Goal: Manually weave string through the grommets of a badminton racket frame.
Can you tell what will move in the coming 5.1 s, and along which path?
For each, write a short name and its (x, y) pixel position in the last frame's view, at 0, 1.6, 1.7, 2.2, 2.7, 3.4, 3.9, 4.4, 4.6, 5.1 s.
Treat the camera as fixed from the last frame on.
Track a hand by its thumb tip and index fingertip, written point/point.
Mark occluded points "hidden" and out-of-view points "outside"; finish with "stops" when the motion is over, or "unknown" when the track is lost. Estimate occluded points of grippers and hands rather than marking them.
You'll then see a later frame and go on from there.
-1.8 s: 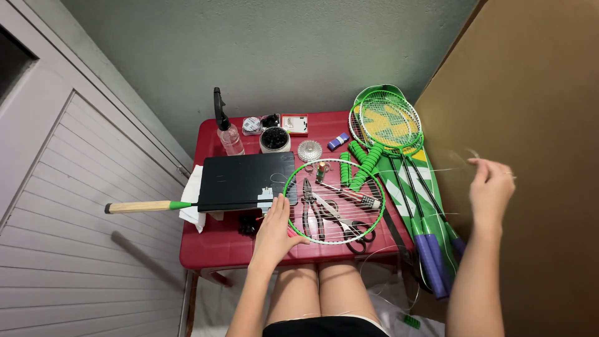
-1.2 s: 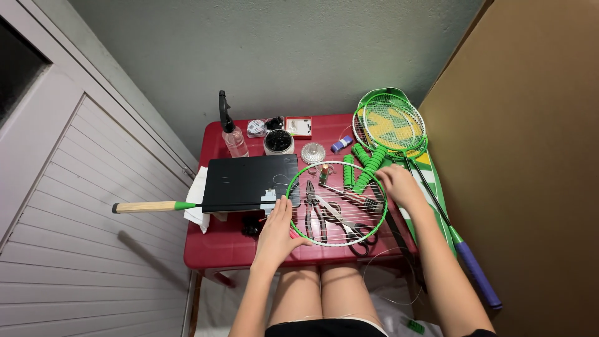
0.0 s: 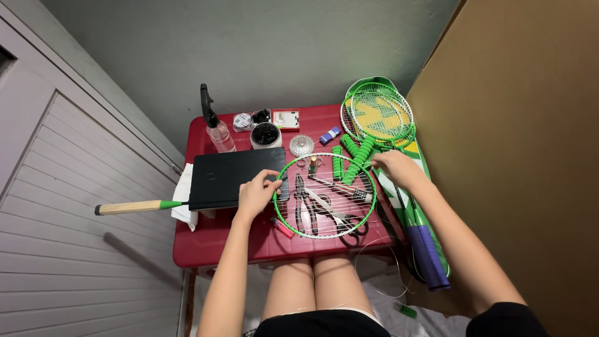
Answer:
thin white racket string: (372, 165) (380, 263) (392, 271) (369, 163) (368, 160) (367, 159) (352, 164) (316, 163) (293, 166) (284, 177)
left hand: (280, 181)/(276, 177) (281, 181)/(276, 179) (281, 182)/(277, 180) (281, 182)/(276, 180) (282, 182)/(277, 180) (282, 182)/(277, 181) (282, 182)/(276, 181) (284, 188)/(276, 178) (269, 177)/(272, 169) (265, 175)/(272, 173)
right hand: (378, 166)/(373, 164) (443, 300)/(434, 296) (459, 283)/(451, 278) (377, 163)/(376, 159) (374, 157)/(374, 156) (373, 158)/(372, 156) (358, 172)/(358, 165) (327, 172)/(323, 169) (298, 168)/(299, 165) (293, 174)/(297, 172)

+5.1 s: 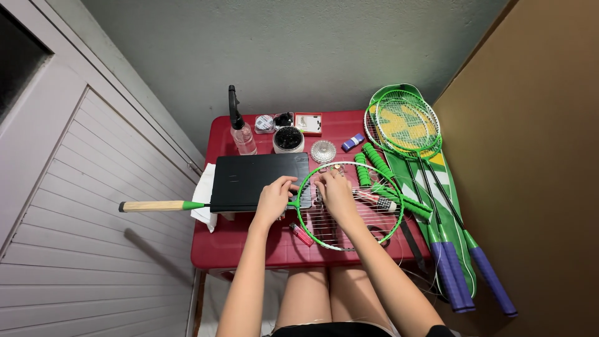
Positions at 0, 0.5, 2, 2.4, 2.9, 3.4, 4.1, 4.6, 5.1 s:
thin white racket string: (307, 184) (307, 184) (286, 174) (272, 165) (285, 167) (289, 166) (238, 188) (247, 209) (297, 177)
left hand: (288, 182)/(295, 180) (287, 181)/(295, 179) (270, 166)/(269, 169) (208, 168)/(215, 170) (292, 167)/(293, 170) (292, 164)/(299, 168) (111, 197)/(120, 195) (124, 220)/(128, 215) (300, 178)/(296, 174)
right hand: (316, 182)/(320, 181) (315, 184)/(318, 181) (330, 188)/(333, 181) (430, 217)/(441, 207) (420, 220)/(425, 207) (460, 292)/(462, 290) (402, 284)/(402, 266) (410, 278)/(426, 250) (429, 239)/(436, 230)

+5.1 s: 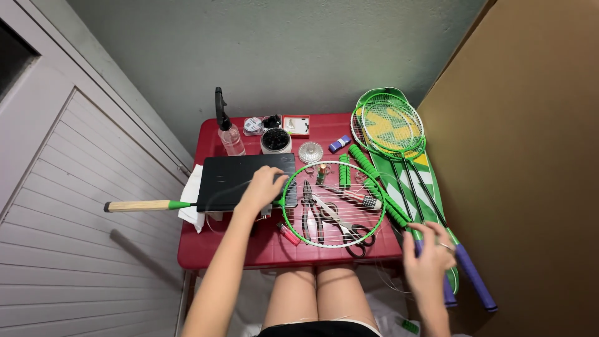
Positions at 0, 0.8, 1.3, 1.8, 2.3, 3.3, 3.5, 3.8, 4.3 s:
thin white racket string: (281, 177) (224, 213) (179, 175) (272, 175) (226, 201) (268, 182) (245, 185) (233, 201) (233, 208)
left hand: (285, 178)/(281, 174) (134, 268)/(126, 270) (267, 183)/(265, 166) (270, 175)/(264, 174) (125, 239)/(123, 242) (257, 183)/(251, 184) (209, 191)/(204, 192) (182, 222)/(179, 223) (192, 237)/(190, 236)
right hand: (408, 236)/(416, 227) (369, 231)/(383, 209) (370, 233)/(385, 210) (370, 233)/(385, 209) (370, 235)/(385, 210) (369, 235)/(386, 210) (368, 236)/(385, 210) (377, 227)/(389, 206) (400, 208)/(406, 186)

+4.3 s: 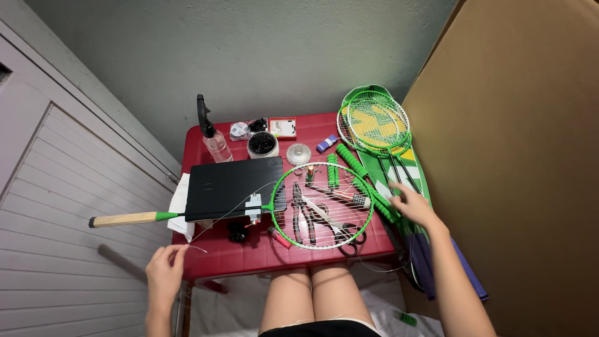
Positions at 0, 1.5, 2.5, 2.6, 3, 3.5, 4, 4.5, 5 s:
thin white racket string: (225, 215) (225, 216) (222, 209) (219, 204) (225, 194) (261, 182) (221, 186) (221, 179) (234, 181)
long green ribbed racket grip: (375, 199) (375, 199) (375, 199) (375, 199) (375, 199) (375, 199) (375, 199) (375, 199) (368, 190)
left hand: (184, 248)/(182, 246) (189, 249)/(188, 247) (161, 247)/(165, 245) (134, 249)/(137, 246) (88, 292)/(74, 302) (262, 183)/(253, 179) (172, 199)/(166, 205) (137, 260)/(122, 258) (219, 193)/(212, 183)
right hand: (391, 203)/(396, 181) (435, 304)/(444, 287) (432, 307)/(449, 307) (443, 283)/(456, 287) (428, 249)/(443, 228) (367, 228)/(378, 210) (359, 229)/(376, 209) (380, 215)/(387, 202) (375, 204)/(380, 191)

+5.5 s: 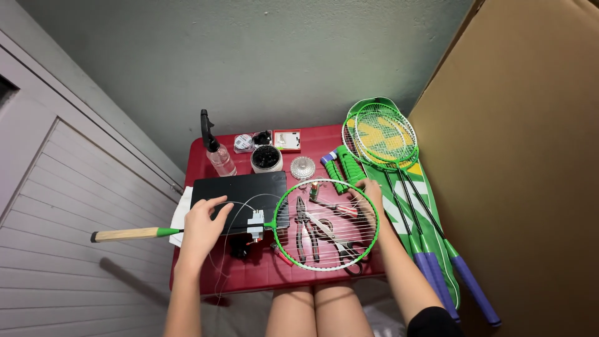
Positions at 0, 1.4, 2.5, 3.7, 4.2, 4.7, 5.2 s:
thin white racket string: (239, 203) (238, 189) (255, 198) (228, 194) (247, 191) (225, 212) (213, 203)
long green ribbed racket grip: (354, 175) (372, 193) stops
left hand: (231, 206)/(224, 196) (198, 195)/(193, 198) (237, 204)/(230, 193) (162, 236)/(154, 231) (277, 192)/(268, 191) (124, 249)/(116, 257) (271, 197)/(263, 180)
right hand: (349, 192)/(359, 185) (413, 168)/(415, 166) (394, 279)/(390, 251) (403, 239)/(442, 220) (377, 230)/(388, 211) (376, 231)/(381, 213) (376, 231)/(381, 212)

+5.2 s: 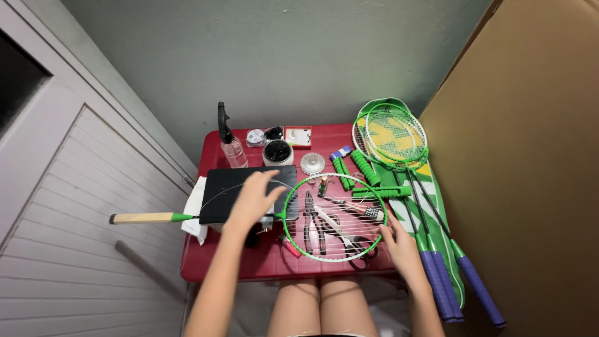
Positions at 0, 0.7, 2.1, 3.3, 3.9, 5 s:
thin white racket string: (225, 191) (239, 191) (252, 187) (239, 171) stops
left hand: (281, 188)/(274, 172) (187, 191)/(180, 195) (235, 182)/(224, 188) (293, 181)/(291, 178) (287, 173)/(286, 174) (286, 172)/(286, 174)
right hand: (382, 228)/(388, 211) (380, 228)/(386, 210) (378, 196)/(379, 195) (297, 181)/(296, 177) (318, 173)/(320, 167) (321, 175)/(321, 170)

